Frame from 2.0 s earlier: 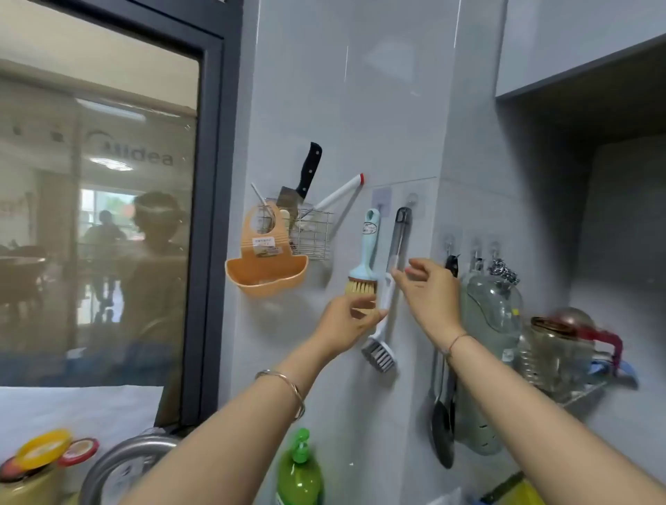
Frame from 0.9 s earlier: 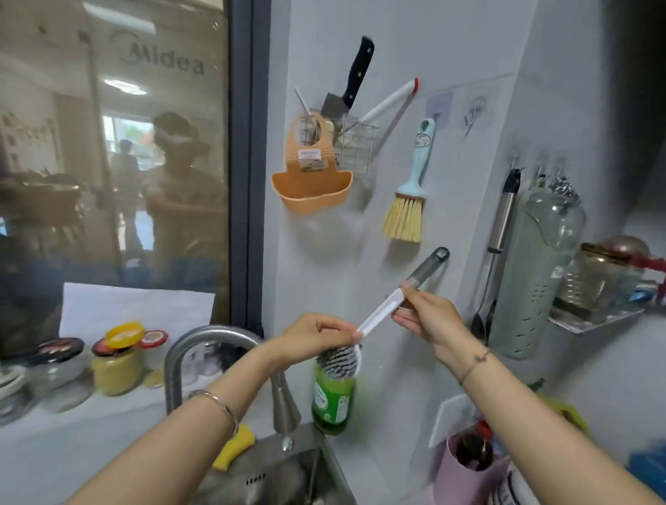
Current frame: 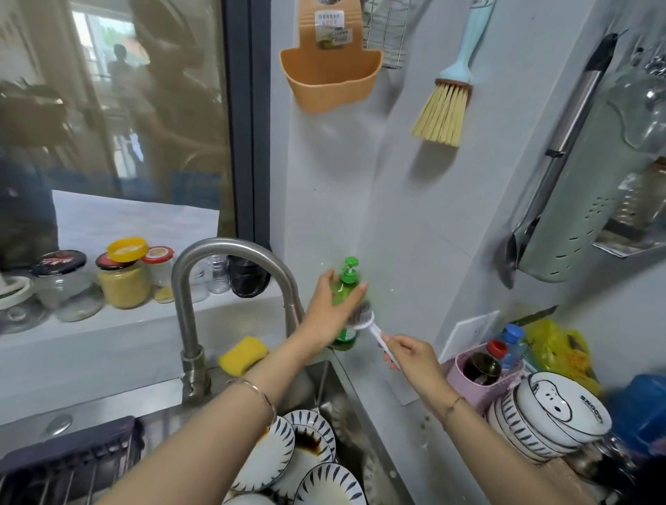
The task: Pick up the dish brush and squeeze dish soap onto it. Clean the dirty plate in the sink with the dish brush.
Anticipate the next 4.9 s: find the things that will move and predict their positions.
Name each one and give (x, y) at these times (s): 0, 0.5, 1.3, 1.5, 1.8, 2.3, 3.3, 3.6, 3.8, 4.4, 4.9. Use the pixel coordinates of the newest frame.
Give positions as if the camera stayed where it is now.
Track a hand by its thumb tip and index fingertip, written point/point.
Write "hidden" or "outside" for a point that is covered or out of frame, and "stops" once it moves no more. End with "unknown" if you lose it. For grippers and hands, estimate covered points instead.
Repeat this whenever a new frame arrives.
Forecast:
white dish brush with gray handle: (389, 352) (357, 340) (353, 324) (354, 328) (353, 330) (355, 337) (313, 440) (299, 443) (298, 441) (313, 432) (320, 438)
white plate with blue rim strokes: (260, 454) (260, 454) (260, 454) (260, 454) (260, 454) (260, 454) (260, 454) (260, 458) (261, 460) (271, 437) (271, 433)
left hand: (364, 288)/(344, 273) (345, 294)/(345, 295) (345, 285)/(342, 281) (345, 289)/(341, 285) (344, 290)/(339, 287) (346, 297)/(343, 293) (240, 436)/(236, 440) (224, 468)/(221, 479) (225, 477)/(230, 489) (235, 425)/(237, 428) (228, 422)/(236, 416)
right hand: (383, 336)/(377, 346) (374, 280)/(376, 280) (346, 257)/(344, 264) (344, 259)/(343, 266) (344, 257)/(343, 266) (347, 256)/(343, 260) (301, 412)/(291, 439) (288, 418)/(281, 448) (287, 418)/(280, 447) (303, 408)/(294, 435) (310, 412)/(298, 440)

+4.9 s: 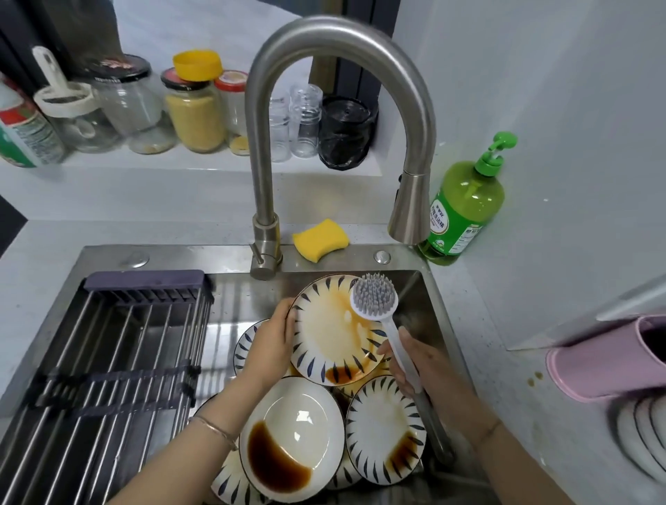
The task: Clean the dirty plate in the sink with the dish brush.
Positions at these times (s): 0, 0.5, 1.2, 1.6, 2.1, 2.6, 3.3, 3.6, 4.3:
white dish brush with gray handle: (407, 364) (397, 339) (387, 335) (383, 332) (374, 340) (386, 341) (416, 357) (431, 354) (432, 350)
white plate with blue rim strokes: (338, 330) (327, 330) (322, 328) (331, 329) (339, 317) (315, 310) (314, 312) (318, 318) (343, 337)
left hand: (295, 308)/(304, 304) (273, 316)/(289, 311) (256, 311)/(274, 302) (265, 311)/(287, 305) (266, 306)/(288, 303) (242, 294)/(265, 296) (242, 301)/(269, 297) (246, 303)/(269, 299) (273, 316)/(296, 313)
right hand: (399, 331)/(376, 356) (362, 334)/(352, 322) (335, 321)/(313, 307) (335, 315)/(316, 297) (323, 320)/(309, 304) (328, 328)/(311, 314) (352, 351)/(331, 334) (372, 342)/(350, 326) (374, 317)/(366, 319)

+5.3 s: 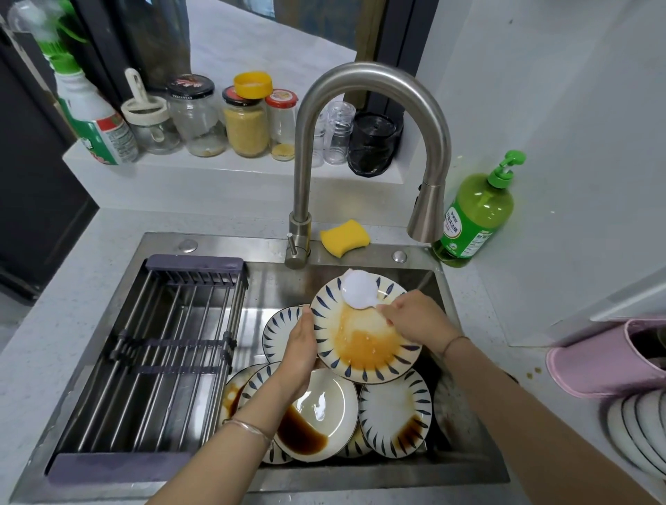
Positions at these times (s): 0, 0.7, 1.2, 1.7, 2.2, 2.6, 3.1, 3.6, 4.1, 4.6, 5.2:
white dish brush with gray handle: (429, 335) (402, 334) (464, 350) (464, 358) (445, 331) (417, 335) (418, 369) (416, 368) (412, 338) (399, 338) (414, 319)
white plate with blue rim strokes: (366, 328) (367, 310) (341, 315) (348, 328) (352, 326) (329, 309) (354, 328) (352, 328) (333, 328) stops
left hand: (306, 306)/(329, 309) (297, 296)/(321, 301) (286, 289)/(304, 286) (294, 301)/(315, 305) (295, 308)/(324, 313) (270, 302)/(297, 304) (319, 305)/(304, 291) (346, 361)/(362, 326) (335, 340)/(325, 289) (330, 337)/(322, 297) (332, 336)/(330, 279)
right hand: (379, 302)/(390, 323) (348, 303)/(357, 328) (397, 339)/(418, 355) (397, 347)/(415, 359) (395, 305)/(406, 308) (388, 306)/(391, 327) (384, 321)/(392, 335) (386, 308)/(378, 327) (379, 301)/(373, 313) (340, 317)/(338, 321) (371, 293)/(369, 310)

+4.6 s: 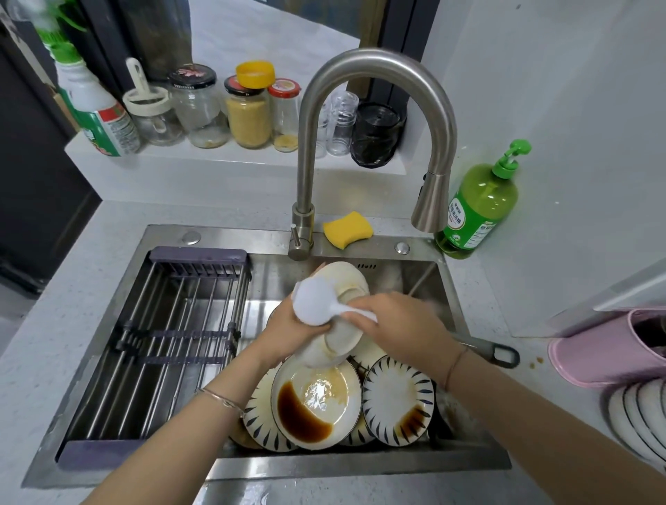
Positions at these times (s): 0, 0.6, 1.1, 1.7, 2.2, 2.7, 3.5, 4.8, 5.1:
white dish brush with gray handle: (404, 327) (418, 309) (428, 318) (423, 365) (416, 371) (391, 403) (421, 383) (434, 365) (456, 353)
white plate with blue rim strokes: (333, 315) (333, 315) (341, 316) (320, 300) (326, 296) (333, 287) (337, 288) (352, 324) (361, 321)
left hand: (335, 327)/(327, 288) (337, 326)/(334, 270) (339, 323)/(333, 276) (309, 299)/(303, 282) (317, 296)/(311, 293) (329, 288)/(330, 291) (329, 290)/(332, 284) (327, 299)/(339, 306) (324, 293)/(344, 299)
right hand: (345, 307)/(343, 311) (375, 284)/(373, 300) (396, 282)/(387, 302) (397, 330)/(388, 347) (392, 332)/(387, 353) (354, 355)/(349, 352) (392, 343)/(386, 361) (380, 324)/(382, 339) (428, 304)/(428, 332)

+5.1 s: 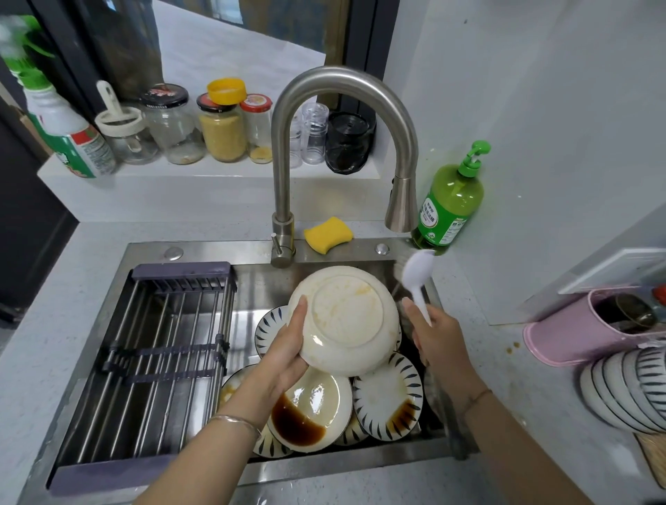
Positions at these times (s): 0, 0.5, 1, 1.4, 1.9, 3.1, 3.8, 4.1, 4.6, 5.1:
white dish brush with gray handle: (434, 344) (445, 365) (560, 416) (606, 451) (584, 442) (466, 292) (460, 238) (460, 232) (459, 233) (460, 252)
white plate with blue rim strokes: (343, 321) (365, 317) (456, 354) (512, 375) stops
left hand: (307, 297)/(328, 302) (312, 295)/(354, 328) (408, 325)/(418, 322) (472, 323)/(483, 330) (478, 328)/(484, 327) (468, 243)/(470, 253) (464, 191)/(460, 206) (463, 187)/(461, 198) (460, 187)/(460, 197) (462, 204)/(461, 216)
right hand: (406, 299)/(407, 326) (423, 298)/(411, 318) (524, 350)/(506, 347) (560, 395)/(561, 408) (538, 393)/(546, 409) (458, 264)/(461, 282) (470, 139)/(461, 141) (470, 139)/(465, 148) (470, 140)/(466, 152) (485, 159)/(484, 161)

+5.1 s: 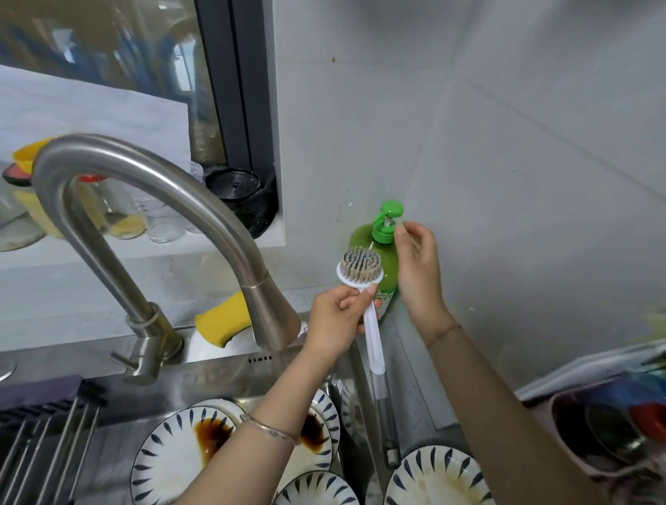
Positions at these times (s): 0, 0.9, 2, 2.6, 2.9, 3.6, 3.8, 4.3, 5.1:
white dish brush with gray handle: (376, 354) (358, 502) outside outside outside (329, 455) (284, 489) (298, 461) (263, 480)
white plate with blue rim strokes: (317, 493) outside (293, 470) (242, 416) (254, 403) (255, 426) (258, 419) (266, 422) (264, 402)
left hand: (372, 287)/(375, 300) (290, 494)/(282, 481) (226, 446)/(244, 456) (148, 430)/(181, 406) (150, 428)/(187, 410) (146, 442)/(187, 426) (150, 437)/(192, 425) (157, 441)/(203, 429) (141, 430)/(196, 425)
right hand: (396, 227)/(397, 227) (356, 455)/(337, 485) (334, 474)/(300, 500) (272, 502)/outside (264, 488)/(284, 488) (260, 425)/(283, 449) (212, 470)/(241, 498) (236, 417)/(258, 449) (187, 445)/(208, 478)

